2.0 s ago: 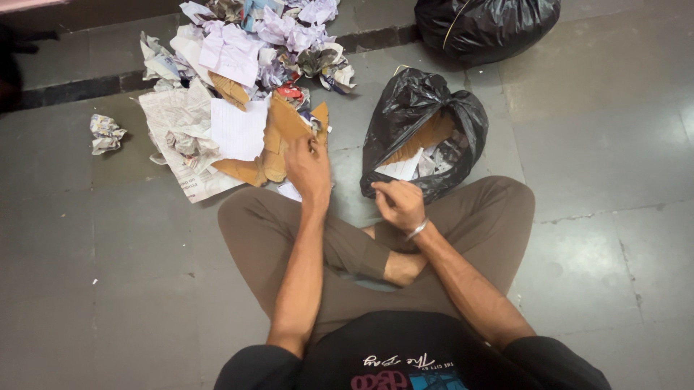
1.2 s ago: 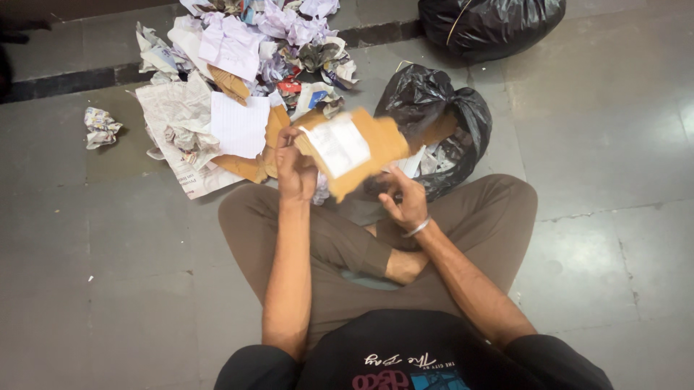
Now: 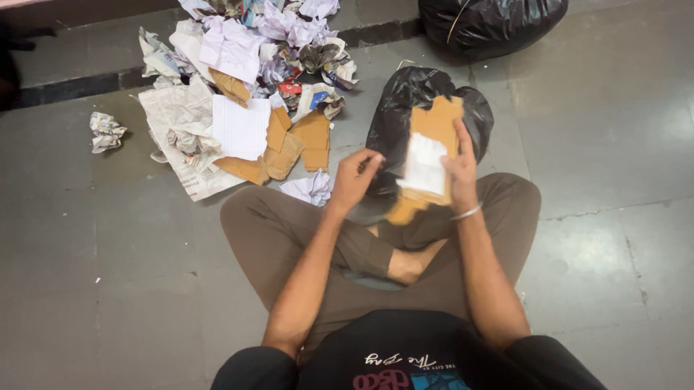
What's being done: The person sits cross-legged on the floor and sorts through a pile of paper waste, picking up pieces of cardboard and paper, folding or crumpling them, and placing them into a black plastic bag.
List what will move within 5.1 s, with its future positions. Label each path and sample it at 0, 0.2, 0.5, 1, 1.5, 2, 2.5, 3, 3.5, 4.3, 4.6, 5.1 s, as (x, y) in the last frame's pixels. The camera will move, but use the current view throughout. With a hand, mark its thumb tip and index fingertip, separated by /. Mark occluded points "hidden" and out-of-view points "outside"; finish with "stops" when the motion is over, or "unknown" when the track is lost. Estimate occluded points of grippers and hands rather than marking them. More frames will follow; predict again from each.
cardboard piece with white label: (427, 159) (454, 175) (446, 207) (421, 148) (415, 145) (425, 140) (427, 141) (425, 147) stops
crumpled newspaper scrap with blue print: (318, 101) (318, 101) (318, 101) (318, 101) (318, 101) (318, 101) (318, 101) (318, 101) (318, 101) (346, 104) (372, 108) (386, 160)
left hand: (381, 158)/(383, 158) (390, 170)/(385, 152) (382, 164)/(377, 152) (380, 157)/(377, 154) (377, 155)/(377, 155) (386, 160)/(386, 165) (390, 164)/(390, 166) (371, 152)/(373, 150) (345, 133)/(340, 127) (324, 117)/(322, 109) (344, 117)/(343, 113) (392, 168)/(381, 128)
right hand: (443, 161)/(457, 121) (466, 163)/(449, 137) (441, 186)/(425, 181) (453, 146)/(451, 136) (421, 155)/(447, 131) (397, 150)/(415, 129) (399, 153)/(414, 133) (425, 139)/(425, 134) (435, 137)/(438, 129) (414, 150)/(415, 141) (402, 158)/(422, 134) (379, 182)/(394, 153)

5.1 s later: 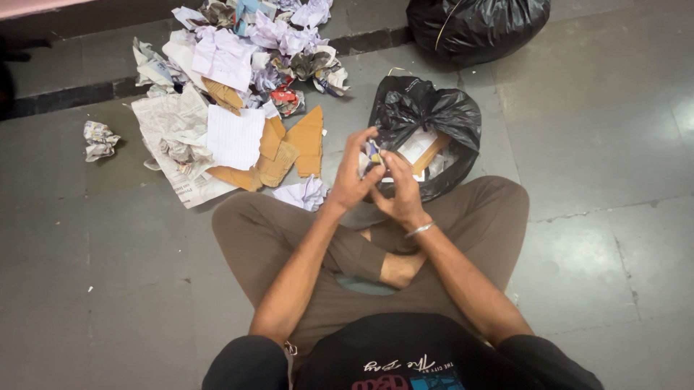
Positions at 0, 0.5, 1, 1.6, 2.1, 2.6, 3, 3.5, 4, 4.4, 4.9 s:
crumpled newspaper scrap with blue print: (372, 157) (389, 168) (390, 169) (388, 164) (441, 152) hidden hidden hidden hidden hidden hidden
left hand: (384, 168)/(372, 129) (407, 183)/(394, 145) (397, 178)/(395, 146) (388, 175)/(390, 139) (389, 176)/(385, 146) (386, 161)/(383, 152) (384, 157)/(381, 150) (388, 162)/(383, 153) (381, 154)/(378, 145) (391, 164)/(385, 152) (333, 155)/(304, 138)
right hand: (372, 183)/(385, 155) (389, 176)/(401, 166) (384, 180)/(405, 162) (385, 180)/(388, 160) (439, 149)/(442, 150) (458, 143)/(457, 141) (442, 149)/(444, 141) (442, 141)/(445, 136) (444, 138)/(471, 124) (431, 147)/(449, 133) (386, 174)/(390, 175)

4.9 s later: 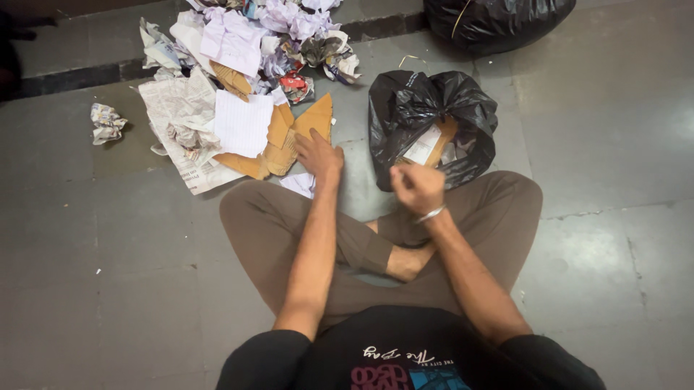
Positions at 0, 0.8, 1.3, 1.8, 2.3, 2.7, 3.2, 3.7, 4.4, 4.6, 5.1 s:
small squarish cardboard piece: (280, 125) (297, 132) (295, 131) (299, 129) (300, 129) (304, 130) (311, 131) (300, 120) (396, 135) (420, 140) (419, 139)
pointed cardboard piece with printed back: (317, 119) (329, 129) (323, 119) (337, 122) stops
left hand: (339, 147)/(310, 128) (339, 154)/(314, 141) (337, 146)/(317, 136) (335, 150)/(307, 130) (334, 147)/(310, 139) (328, 143)/(307, 137) (329, 144)/(308, 139) (302, 136)/(299, 135) (364, 149)/(371, 131) (383, 159)/(383, 147) (380, 158)/(376, 144)
right hand: (393, 168)/(396, 170) (374, 180)/(377, 180) (376, 177)/(379, 177) (377, 176)/(380, 176) (379, 175)/(382, 175) (380, 174)/(383, 175) (380, 174)/(383, 174) (381, 172)/(385, 173) (402, 166)/(408, 150) (438, 159)/(437, 144) (443, 146)/(439, 135)

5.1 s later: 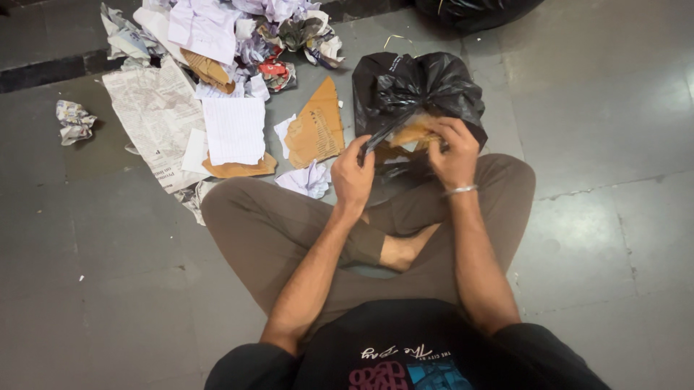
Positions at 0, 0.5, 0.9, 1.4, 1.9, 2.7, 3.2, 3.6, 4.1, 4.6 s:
open black plastic bag: (419, 108) (409, 108) (409, 106) (408, 105) (412, 101) (419, 107) (430, 120) stops
left hand: (371, 151)/(367, 137) (390, 160)/(389, 148) (395, 165)/(394, 154) (405, 170)/(404, 161) (403, 167)/(399, 160) (403, 180)/(389, 131) (349, 141)/(305, 117) (345, 149)/(310, 126) (344, 141)/(309, 133) (344, 146)/(305, 124)
right hand: (435, 136)/(431, 125) (399, 121)/(398, 113) (419, 107)/(423, 108) (409, 114)/(414, 108) (410, 121)/(418, 110) (410, 140)/(396, 127) (436, 126)/(430, 125) (458, 121)/(451, 136) (451, 121)/(439, 130) (446, 122)/(434, 129)

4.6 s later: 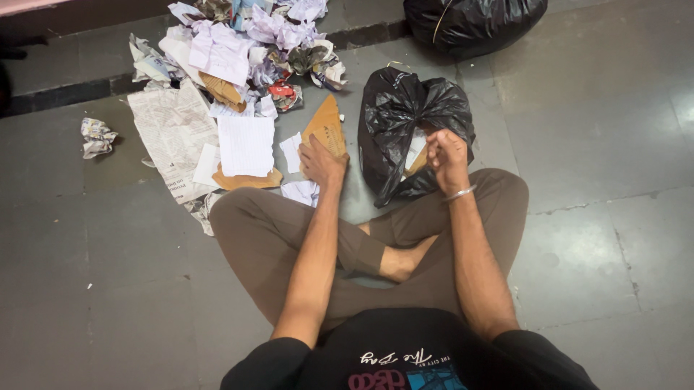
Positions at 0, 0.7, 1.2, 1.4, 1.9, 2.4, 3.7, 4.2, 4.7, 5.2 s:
open black plastic bag: (414, 130) (414, 130) (414, 130) (414, 130) (414, 130) (423, 113) (408, 112) (415, 113) (415, 122) (415, 122)
torn oblong cardboard piece: (319, 144) (319, 133) (379, 138) (382, 140) (442, 118) (415, 161) hidden hidden (422, 142) (422, 142)
left hand: (346, 157)/(309, 136) (336, 139)/(307, 130) (354, 159)/(366, 126) (361, 163)/(368, 127) (402, 180)/(398, 163) (372, 156)/(373, 153) (397, 177)/(400, 175) (385, 163)/(383, 150) (353, 155)/(321, 131) (348, 163)/(331, 145)
right hand: (442, 134)/(431, 141) (433, 137)/(424, 142) (377, 171)/(385, 138) (390, 166)/(386, 139) (441, 139)/(464, 128) (440, 163)/(434, 144) (408, 143)/(415, 123) (408, 144)/(417, 127) (402, 177)/(397, 173) (374, 191)/(367, 189)

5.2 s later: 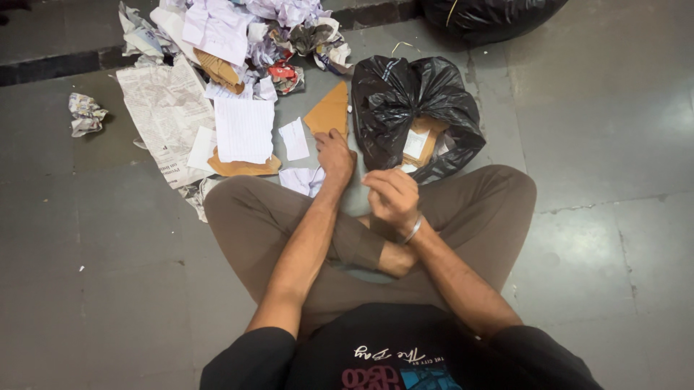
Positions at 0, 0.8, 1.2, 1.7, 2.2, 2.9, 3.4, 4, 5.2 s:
pointed cardboard piece with printed back: (330, 114) (368, 86) (425, 118) (402, 126) (402, 134) (395, 126) (451, 116) (413, 156) (403, 145)
left hand: (348, 151)/(331, 132) (349, 123)/(355, 114) (407, 162)/(409, 146) (383, 144)/(379, 124) (385, 147)/(381, 126) (374, 147)/(377, 134) (402, 172)/(395, 141) (381, 146)/(383, 142) (365, 150)/(376, 130)
right hand: (374, 183)/(367, 181) (397, 159)/(411, 135) (443, 136)/(478, 109) (426, 145)/(424, 123) (416, 150)/(414, 134) (417, 155)/(436, 114) (465, 138)/(457, 119) (441, 145)/(433, 139) (413, 145)/(426, 130)

